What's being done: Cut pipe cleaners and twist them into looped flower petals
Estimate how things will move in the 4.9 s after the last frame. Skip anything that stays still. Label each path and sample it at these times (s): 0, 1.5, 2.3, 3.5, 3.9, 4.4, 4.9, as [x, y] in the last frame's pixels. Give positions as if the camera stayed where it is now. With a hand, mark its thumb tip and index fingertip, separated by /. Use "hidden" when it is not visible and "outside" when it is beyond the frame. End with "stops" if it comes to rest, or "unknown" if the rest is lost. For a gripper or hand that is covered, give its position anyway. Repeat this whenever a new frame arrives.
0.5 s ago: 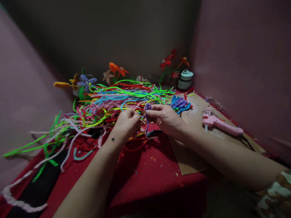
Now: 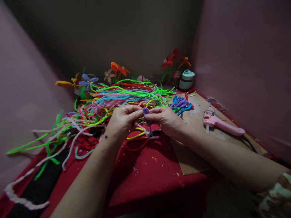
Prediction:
purple pipe cleaner petal: [147, 114] [146, 118] [146, 120] [148, 125] [151, 112] [151, 111] [150, 109]
left hand: [146, 111]/[144, 112] [146, 115]/[143, 117] [147, 117]/[144, 113] [147, 117]/[147, 119] [152, 119]/[150, 117] [151, 118]/[149, 120] [150, 117]/[148, 123]
right hand: [144, 117]/[144, 116] [143, 122]/[146, 125] [144, 127]/[147, 126] [144, 124]/[146, 124] [148, 111]/[150, 112] [148, 110]/[152, 113] [147, 112]/[151, 115]

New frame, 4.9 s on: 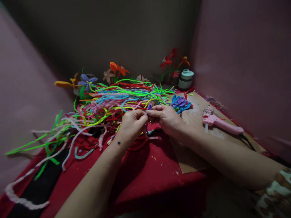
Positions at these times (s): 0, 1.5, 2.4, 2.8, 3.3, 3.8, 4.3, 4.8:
red and yellow handled scissors: [146, 133] [146, 133] [146, 133] [146, 133] [146, 133] [146, 133] [146, 133] [142, 139]
left hand: [149, 117]/[148, 123] [148, 113]/[148, 116] [146, 115]/[148, 117] [144, 116]/[145, 120] [144, 115]/[146, 119] [144, 116]/[145, 121] [138, 119]/[138, 124] [132, 140]/[134, 140]
right hand: [146, 112]/[150, 115] [148, 111]/[152, 114] [148, 112]/[151, 115] [146, 113]/[150, 117] [148, 113]/[149, 115] [147, 114]/[150, 116] [148, 114]/[151, 116] [153, 110]/[155, 112]

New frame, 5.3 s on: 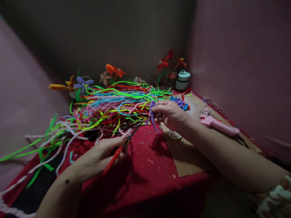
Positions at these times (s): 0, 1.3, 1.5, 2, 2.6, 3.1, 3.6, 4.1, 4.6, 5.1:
purple pipe cleaner petal: [151, 110] [151, 123] [151, 123] [152, 125] [146, 123] [142, 124] [143, 119] [150, 114] [147, 115] [147, 117]
red and yellow handled scissors: [124, 144] [124, 136] [125, 136] [126, 138] [110, 119] [119, 113] [124, 107] [133, 117] [126, 124] [127, 125]
left hand: [124, 151]/[123, 157] [108, 143]/[114, 142] [107, 145]/[113, 143] [105, 146]/[115, 138] [127, 132]/[126, 131] [139, 118]/[136, 125] [139, 117]/[132, 122] [128, 122]/[128, 124] [115, 127]/[119, 127] [116, 128]/[119, 127]
right hand: [151, 110]/[155, 112] [150, 122]/[156, 123] [150, 123]/[156, 124] [152, 124]/[157, 126] [144, 123]/[150, 126] [144, 127]/[145, 129] [145, 121]/[147, 122] [150, 115]/[151, 117] [152, 116]/[151, 118] [153, 118]/[152, 120]

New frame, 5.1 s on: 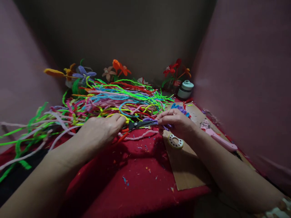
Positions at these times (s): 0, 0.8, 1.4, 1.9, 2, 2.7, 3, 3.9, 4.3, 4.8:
purple pipe cleaner petal: [153, 121] [153, 122] [152, 122] [154, 115] [154, 115] [145, 122] [146, 124] [146, 124] [146, 126] [144, 126]
red and yellow handled scissors: [129, 127] [130, 127] [130, 126] [128, 138] [128, 140] [133, 149] stops
right hand: [159, 123]/[158, 125] [159, 123]/[161, 125] [160, 124]/[158, 124] [160, 120]/[159, 118] [159, 119]/[158, 117] [148, 131]/[149, 131] [147, 128]/[150, 128] [148, 127]/[148, 128] [149, 128]/[147, 130] [147, 131]/[149, 132]

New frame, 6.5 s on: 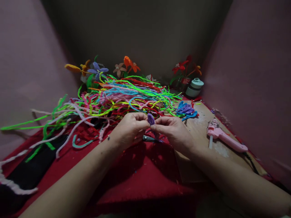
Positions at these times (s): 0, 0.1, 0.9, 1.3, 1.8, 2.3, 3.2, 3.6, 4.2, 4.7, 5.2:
purple pipe cleaner petal: [151, 121] [152, 122] [153, 121] [153, 126] [151, 126] [150, 126] [149, 124] [157, 119] [166, 111] stops
left hand: [151, 127]/[149, 126] [152, 126]/[150, 125] [151, 126]/[151, 126] [155, 118]/[151, 123] [156, 120]/[151, 127] [155, 122]/[151, 128] [155, 121]/[149, 128] [150, 128]/[150, 131] [153, 120]/[151, 124] [167, 128]/[163, 133] [153, 120]/[149, 122]
right hand: [151, 127]/[154, 130] [152, 127]/[153, 130] [152, 128]/[154, 131] [152, 131]/[153, 134] [148, 132]/[154, 138] [149, 134]/[154, 140] [150, 132]/[153, 137] [154, 121]/[158, 128] [162, 111]/[165, 118] [161, 115]/[161, 119] [162, 111]/[164, 120]

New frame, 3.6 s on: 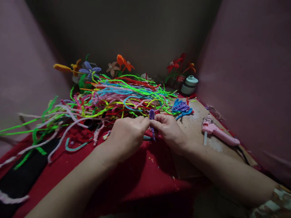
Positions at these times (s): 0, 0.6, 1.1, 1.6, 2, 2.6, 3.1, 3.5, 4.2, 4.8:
purple pipe cleaner petal: [152, 117] [161, 109] [159, 111] [160, 109] [156, 113] [146, 121] [144, 125] [144, 125] [144, 124] [146, 123]
left hand: [145, 127]/[145, 130] [148, 119]/[146, 124] [162, 127]/[158, 132] [148, 119]/[144, 121] [145, 120]/[139, 129] [147, 122]/[145, 125] [143, 129]/[143, 129] [142, 129]/[142, 129] [144, 128]/[144, 127] [147, 124]/[146, 125]
right hand: [148, 120]/[153, 127] [157, 110]/[160, 116] [155, 114]/[156, 118] [156, 110]/[159, 118] [151, 116]/[156, 123] [145, 129]/[146, 131] [144, 131]/[147, 134] [143, 130]/[147, 133] [145, 130]/[148, 132] [147, 129]/[149, 132]

